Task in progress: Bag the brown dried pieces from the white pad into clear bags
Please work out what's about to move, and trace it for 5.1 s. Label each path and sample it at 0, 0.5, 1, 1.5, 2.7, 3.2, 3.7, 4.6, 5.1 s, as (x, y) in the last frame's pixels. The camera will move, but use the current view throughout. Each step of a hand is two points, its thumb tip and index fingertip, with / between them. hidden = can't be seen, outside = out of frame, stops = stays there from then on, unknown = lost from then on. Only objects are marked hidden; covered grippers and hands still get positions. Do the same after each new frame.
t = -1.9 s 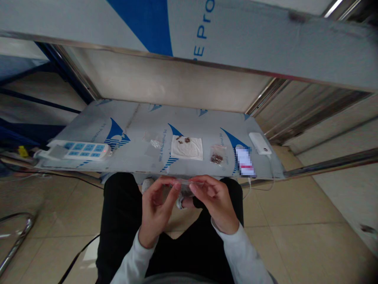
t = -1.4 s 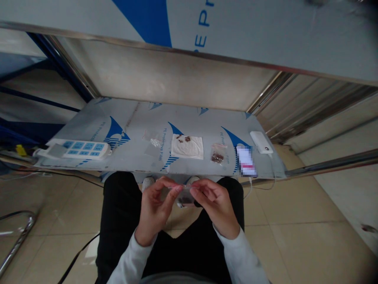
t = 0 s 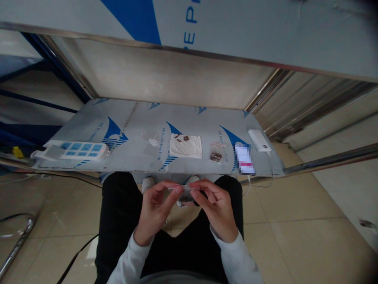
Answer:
small clear zip bag: (186, 195) (188, 198) (185, 197) (189, 183) hidden hidden hidden hidden hidden
small clear zip bag: (154, 142) (154, 142) (154, 142) (154, 142) (144, 161) (174, 187) (171, 183) (168, 188) (158, 190)
left hand: (182, 189)/(180, 189) (182, 193)/(183, 192) (187, 194)/(187, 193) (182, 176)/(187, 179) (153, 169)/(142, 162) (167, 181)/(168, 181) (169, 191)/(169, 199) (176, 189)/(171, 181) (168, 195)/(160, 184)
right hand: (192, 192)/(191, 188) (197, 193)/(195, 194) (192, 194)/(191, 192) (198, 174)/(197, 176) (162, 154)/(161, 153) (167, 189)/(164, 175) (180, 192)/(171, 191) (183, 156)/(181, 156) (186, 140)/(183, 139)

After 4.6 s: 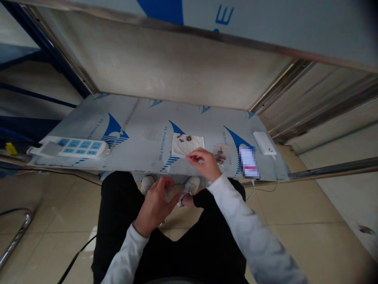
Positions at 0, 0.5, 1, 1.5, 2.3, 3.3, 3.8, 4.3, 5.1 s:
small clear zip bag: (171, 193) (159, 194) (158, 192) (166, 177) (175, 190) (155, 178) (165, 180) (175, 185) (183, 202)
brown dried piece: (189, 138) (189, 139) (189, 138) (177, 157) (177, 179) hidden hidden hidden hidden
brown dried piece: (181, 140) (181, 140) (181, 140) (181, 140) (181, 140) (181, 141) (182, 142) (176, 180) hidden
left hand: (178, 193)/(174, 185) (170, 199)/(161, 188) (169, 195)/(162, 184) (178, 177)/(170, 165) (186, 187)/(181, 169) (169, 173)/(159, 163) (175, 177)/(167, 167) (182, 188)/(179, 172) (177, 189)/(176, 186)
right hand: (187, 158)/(185, 158) (189, 140)/(186, 139) (188, 139)/(188, 139) (177, 162)/(174, 157) (175, 183)/(174, 186) (184, 142)/(182, 143) (182, 143)/(182, 142) (175, 186)/(172, 184) (197, 194)/(190, 191)

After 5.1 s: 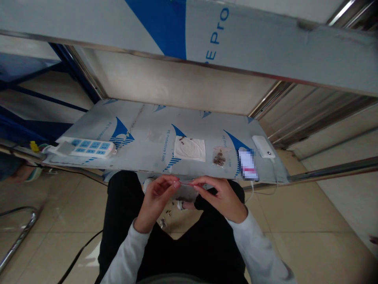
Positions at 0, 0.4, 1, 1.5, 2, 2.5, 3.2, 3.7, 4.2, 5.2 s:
small clear zip bag: (185, 190) (185, 190) (186, 191) (190, 193) (188, 197) (188, 195) (188, 197) (187, 197) (191, 199) (221, 152)
left hand: (179, 182)/(178, 181) (181, 185)/(180, 185) (182, 188)/(181, 186) (184, 189)/(183, 190) (188, 192)/(187, 193) (186, 191)/(185, 191) (188, 194)/(187, 193) (185, 192)/(184, 191) (189, 194)/(187, 196) (160, 142)/(157, 140)
right hand: (197, 188)/(191, 185) (189, 186)/(188, 187) (191, 188)/(191, 188) (197, 189)/(196, 190) (192, 195)/(191, 191) (193, 193)/(192, 191) (193, 193)/(190, 193) (190, 191)/(188, 194) (196, 195)/(191, 194) (228, 149)/(228, 147)

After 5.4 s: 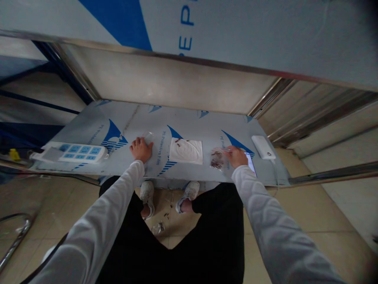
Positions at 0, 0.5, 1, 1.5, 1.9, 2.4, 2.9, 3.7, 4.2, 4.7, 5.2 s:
small clear zip bag: (148, 138) (142, 147) (148, 171) (168, 205) (174, 202) (177, 208) (165, 206) (147, 205) (138, 201) (153, 190) (148, 193)
brown dried piece: (177, 141) (177, 141) (177, 141) (177, 141) (177, 141) (177, 141) (177, 141) (177, 141) (173, 141) (164, 186) hidden
left hand: (152, 143)/(145, 139) (144, 144)/(143, 141) (150, 164)/(151, 164) (171, 189)/(171, 187) (173, 193)/(173, 192) (177, 205)/(180, 197) (174, 210)/(175, 196) (171, 208)/(164, 201) (164, 204)/(157, 198) (179, 190)/(169, 182) (175, 189)/(165, 184)
right hand: (226, 151)/(228, 149) (228, 162)/(228, 156) (161, 165)/(160, 153) (172, 196)/(166, 181) (178, 196)/(172, 189) (179, 197)/(174, 191) (171, 208)/(169, 212) (179, 146)/(178, 148) (176, 142)/(174, 142) (169, 190)/(167, 186) (188, 149)/(185, 146)

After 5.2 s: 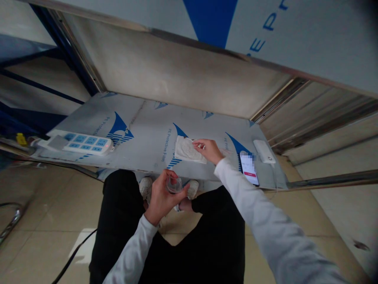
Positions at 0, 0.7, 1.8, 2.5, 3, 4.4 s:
small clear zip bag: (174, 185) (160, 184) (177, 185) (202, 206) (198, 202) (218, 159)
left hand: (186, 185)/(176, 180) (172, 183)/(162, 180) (188, 187)/(180, 179) (193, 198)/(192, 196) (195, 198)/(194, 194) (184, 188)/(185, 184)
right hand: (195, 148)/(192, 145) (190, 138)/(189, 137) (181, 185)/(180, 181) (211, 207)/(209, 205) (201, 199)/(199, 199) (223, 154)/(222, 156)

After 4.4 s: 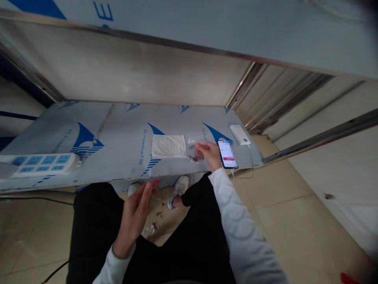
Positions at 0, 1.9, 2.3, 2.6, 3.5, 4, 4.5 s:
bunch of clear bags with brown pieces: (198, 155) (200, 149) (199, 151) (200, 148) (119, 145) (123, 141) (124, 140)
left hand: (153, 188)/(158, 184) (106, 212)/(107, 206) (107, 211)/(108, 206) (107, 212)/(108, 206) (122, 157)/(120, 153) (123, 145)/(119, 142) (120, 134)/(122, 136)
right hand: (196, 146)/(196, 148) (201, 144)/(206, 144) (201, 148)/(204, 144) (204, 143)/(206, 142) (125, 142)/(128, 138) (144, 156)/(142, 148) (153, 155)/(151, 150)

